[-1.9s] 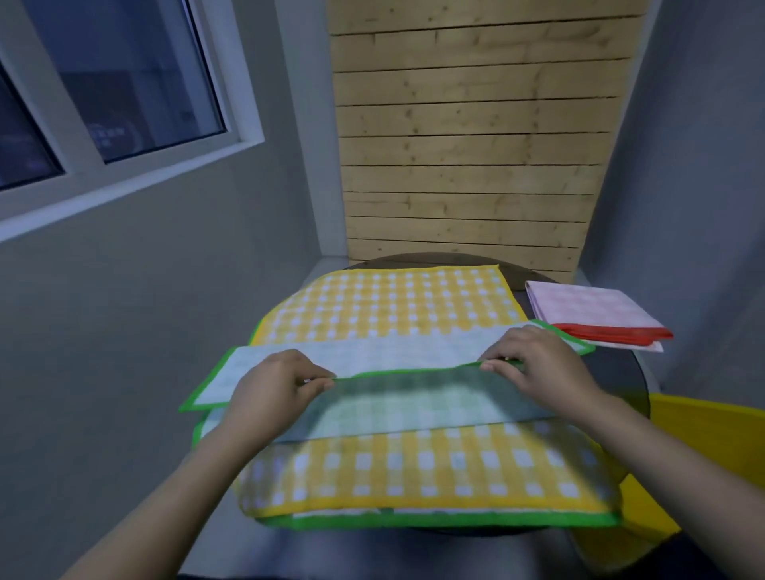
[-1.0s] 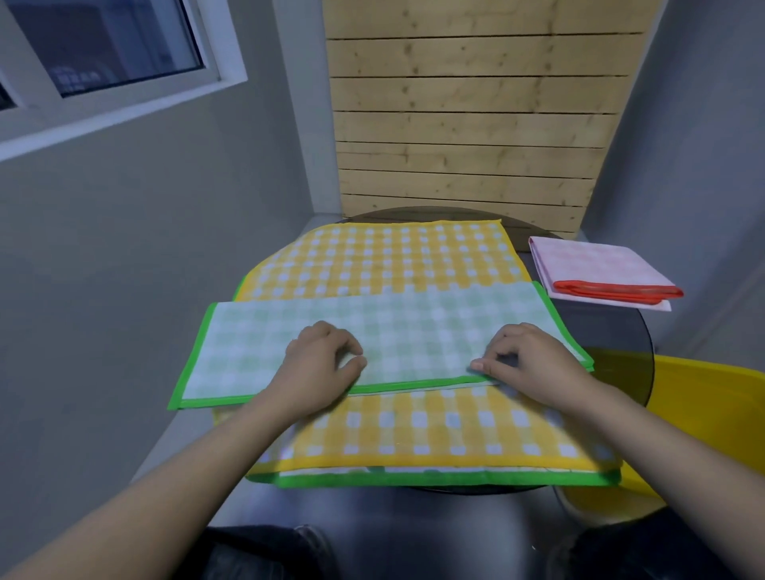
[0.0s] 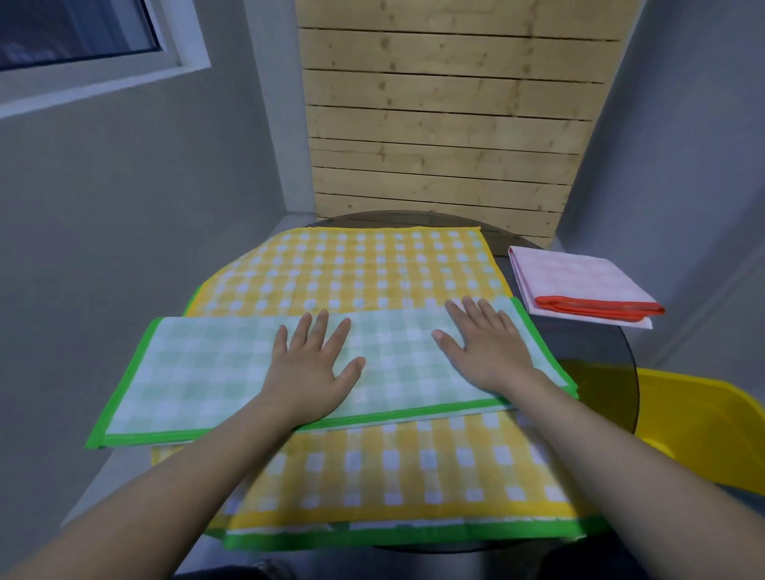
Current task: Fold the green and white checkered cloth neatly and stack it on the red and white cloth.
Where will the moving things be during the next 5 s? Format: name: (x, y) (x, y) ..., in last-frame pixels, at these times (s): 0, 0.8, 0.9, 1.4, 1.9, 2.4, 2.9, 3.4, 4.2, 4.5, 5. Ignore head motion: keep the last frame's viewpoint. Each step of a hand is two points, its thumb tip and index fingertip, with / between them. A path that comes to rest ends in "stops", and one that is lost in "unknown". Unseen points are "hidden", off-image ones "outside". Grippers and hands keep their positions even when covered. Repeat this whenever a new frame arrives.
green and white checkered cloth: (349, 366) (360, 367) (360, 367) (369, 369) (360, 369) (362, 366) (358, 366) (360, 364) (411, 360) (440, 355) (439, 357)
left hand: (359, 357)/(346, 314) (254, 340)/(246, 308) (242, 342)/(232, 310) (216, 344)/(190, 319) (176, 334)/(152, 300) (180, 337)/(176, 298) (181, 330)/(156, 321) (177, 321)/(157, 332) (313, 271)/(287, 289) (388, 324)/(362, 342) (359, 333)/(363, 315)
right hand: (438, 332)/(449, 298) (355, 345)/(348, 313) (352, 346)/(345, 314) (266, 369)/(278, 329) (236, 402)/(260, 333) (235, 402)/(260, 334) (231, 404)/(261, 331) (230, 413)/(261, 331) (362, 345)/(356, 325) (377, 353)/(387, 342) (401, 389)/(397, 358)

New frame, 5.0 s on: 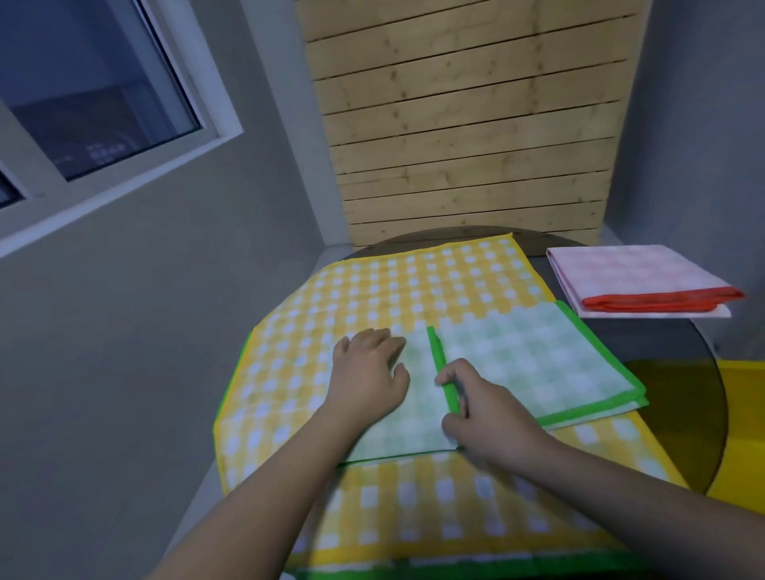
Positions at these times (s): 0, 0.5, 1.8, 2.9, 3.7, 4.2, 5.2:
green and white checkered cloth: (484, 377) (478, 381) (433, 378) (438, 370) (455, 420) (457, 420) (446, 422)
left hand: (400, 360)/(402, 341) (411, 362)/(399, 328) (427, 410)/(401, 359) (382, 330)/(373, 338) (396, 357)/(395, 367) (410, 375)/(409, 348) (399, 399)/(385, 364)
right hand: (448, 414)/(440, 382) (447, 407)/(431, 384) (451, 405)/(468, 348) (484, 322)/(496, 328) (490, 343)/(490, 348) (475, 367)/(471, 345) (491, 400)/(495, 365)

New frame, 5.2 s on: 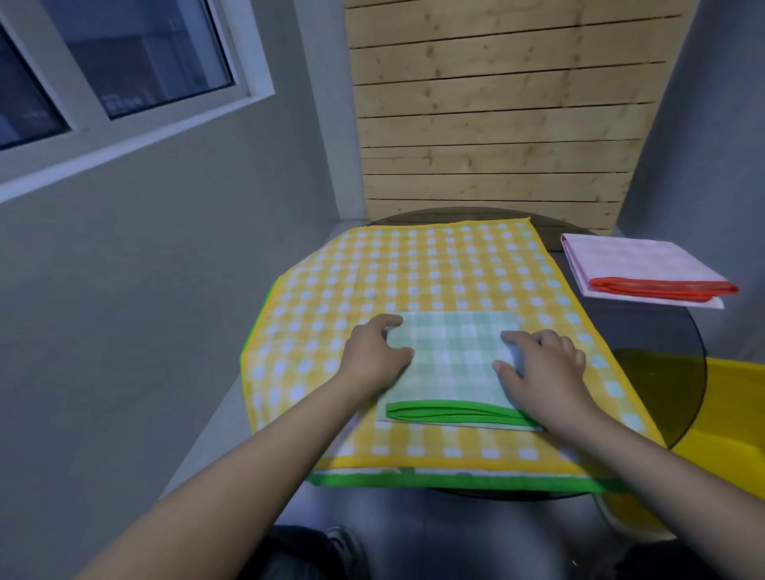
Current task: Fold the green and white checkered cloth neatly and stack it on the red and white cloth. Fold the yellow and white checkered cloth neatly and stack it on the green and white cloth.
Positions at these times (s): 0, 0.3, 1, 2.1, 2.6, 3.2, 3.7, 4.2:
green and white checkered cloth: (457, 365) (458, 357) (547, 261) (630, 264) (623, 264) (639, 252) (652, 258) (652, 258)
left hand: (413, 347)/(402, 317) (410, 321)/(394, 284) (499, 237)/(482, 229) (603, 264)/(581, 249) (598, 268)/(580, 255) (611, 259)/(593, 247) (532, 360)/(528, 341) (512, 392)/(510, 343)
right hand: (497, 355)/(503, 327) (502, 350)/(508, 324) (599, 268)/(606, 234) (676, 275)/(681, 259) (666, 280)/(673, 264) (671, 268)/(662, 250) (585, 343)/(567, 330) (551, 400)/(530, 336)

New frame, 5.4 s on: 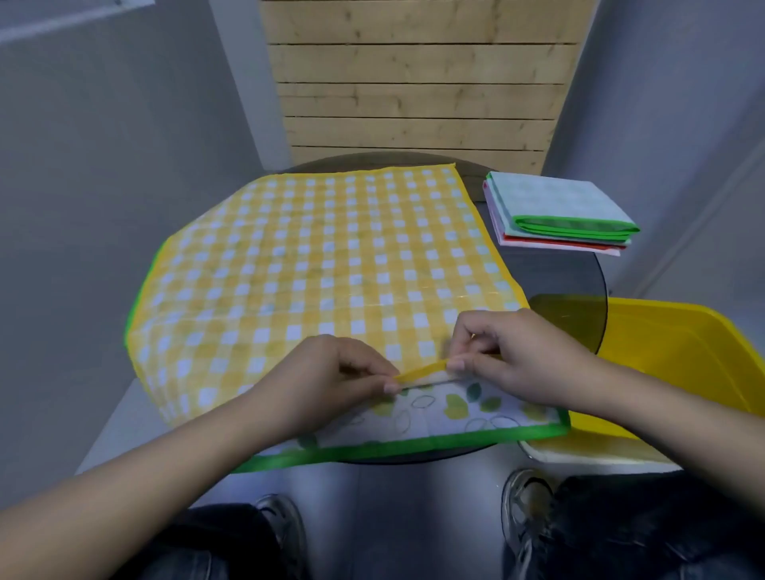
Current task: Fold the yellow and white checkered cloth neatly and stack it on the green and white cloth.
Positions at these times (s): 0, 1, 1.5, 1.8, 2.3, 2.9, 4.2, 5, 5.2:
yellow and white checkered cloth: (335, 273) (345, 240) (342, 248) (344, 251) (353, 259) (356, 256) (343, 247) (345, 243) (338, 245)
left hand: (400, 384)/(403, 383) (168, 252)/(179, 243) (174, 224)/(154, 251) (189, 198)/(177, 197) (223, 243)/(205, 237) (296, 263)/(281, 228) (318, 282)/(308, 247) (293, 287)/(283, 253) (229, 294)/(214, 261)
right hand: (443, 363)/(460, 366) (465, 221)/(476, 225) (439, 200)/(451, 204) (420, 193)/(425, 198) (414, 209)/(414, 217) (411, 213)/(411, 222) (398, 277)/(407, 240) (322, 286)/(320, 254) (319, 286)/(320, 252)

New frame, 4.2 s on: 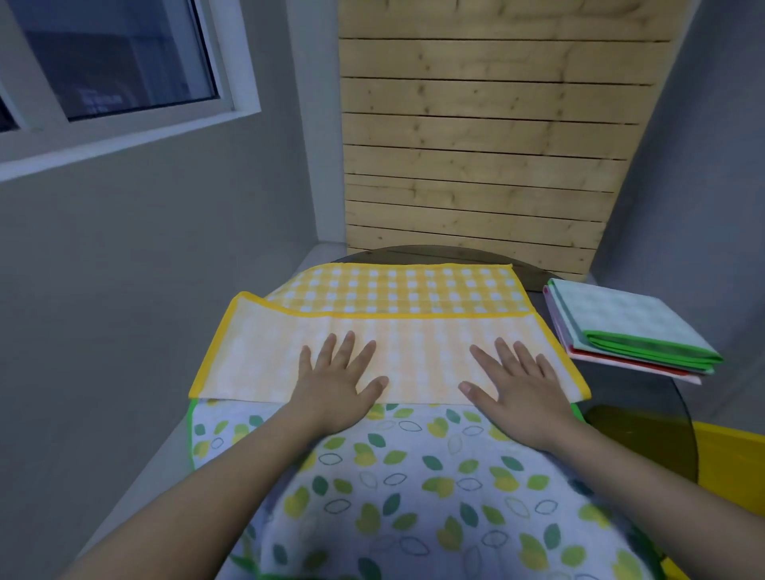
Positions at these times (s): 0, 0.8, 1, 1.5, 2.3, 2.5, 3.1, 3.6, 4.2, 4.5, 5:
yellow and white checkered cloth: (400, 335) (401, 334) (393, 336) (395, 338) (401, 395) (402, 404) (396, 405) (395, 404) (403, 437) (400, 479) (429, 469)
left hand: (383, 375)/(373, 337) (358, 379)/(350, 340) (296, 377)/(286, 342) (309, 387)/(309, 353) (356, 425)/(358, 384) (372, 429)/(363, 381) (359, 341)/(350, 326) (359, 295)/(349, 298) (367, 328)/(350, 336) (366, 403)/(359, 405) (385, 481)/(357, 491)
right hand: (466, 384)/(471, 341) (387, 381)/(386, 346) (386, 383)/(386, 345) (385, 403)/(382, 384) (410, 500)/(415, 502) (417, 505)/(411, 498) (423, 384)/(419, 375) (426, 381)/(421, 374) (449, 328)/(443, 280) (429, 394)/(420, 381) (440, 512)/(415, 485)

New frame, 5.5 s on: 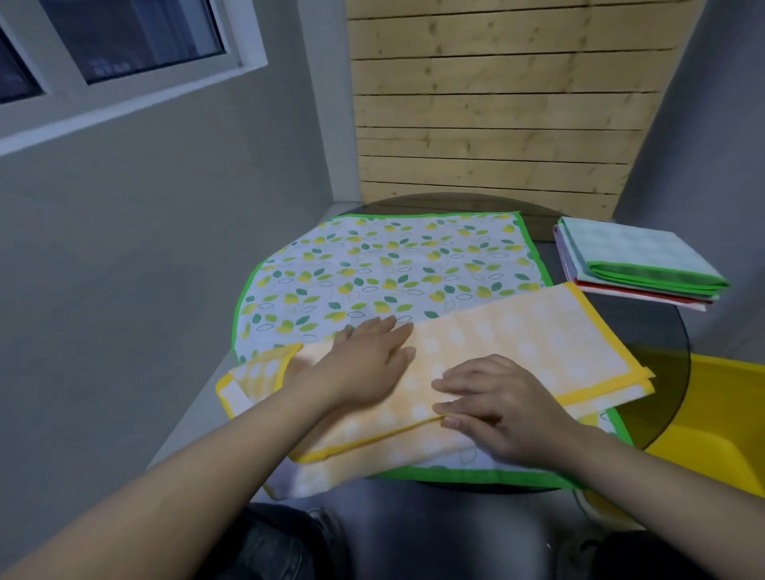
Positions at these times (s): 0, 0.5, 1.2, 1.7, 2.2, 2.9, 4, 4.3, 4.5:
yellow and white checkered cloth: (436, 380) (440, 377) (495, 376) (510, 378) (511, 377) (482, 360) (480, 365) (486, 364) (489, 363)
left hand: (409, 345)/(411, 321) (415, 307)/(404, 314) (465, 338)/(447, 300) (447, 277)/(455, 263) (375, 314)/(373, 294) (332, 292)/(332, 302) (335, 356)/(340, 339) (347, 359)/(348, 317) (340, 344)/(337, 307)
right hand: (442, 415)/(433, 410) (459, 361)/(443, 363) (510, 325)/(505, 295) (475, 329)/(465, 309) (432, 326)/(416, 309) (400, 316)/(391, 300) (398, 319)/(388, 311) (394, 342)/(392, 307) (414, 331)/(414, 300)

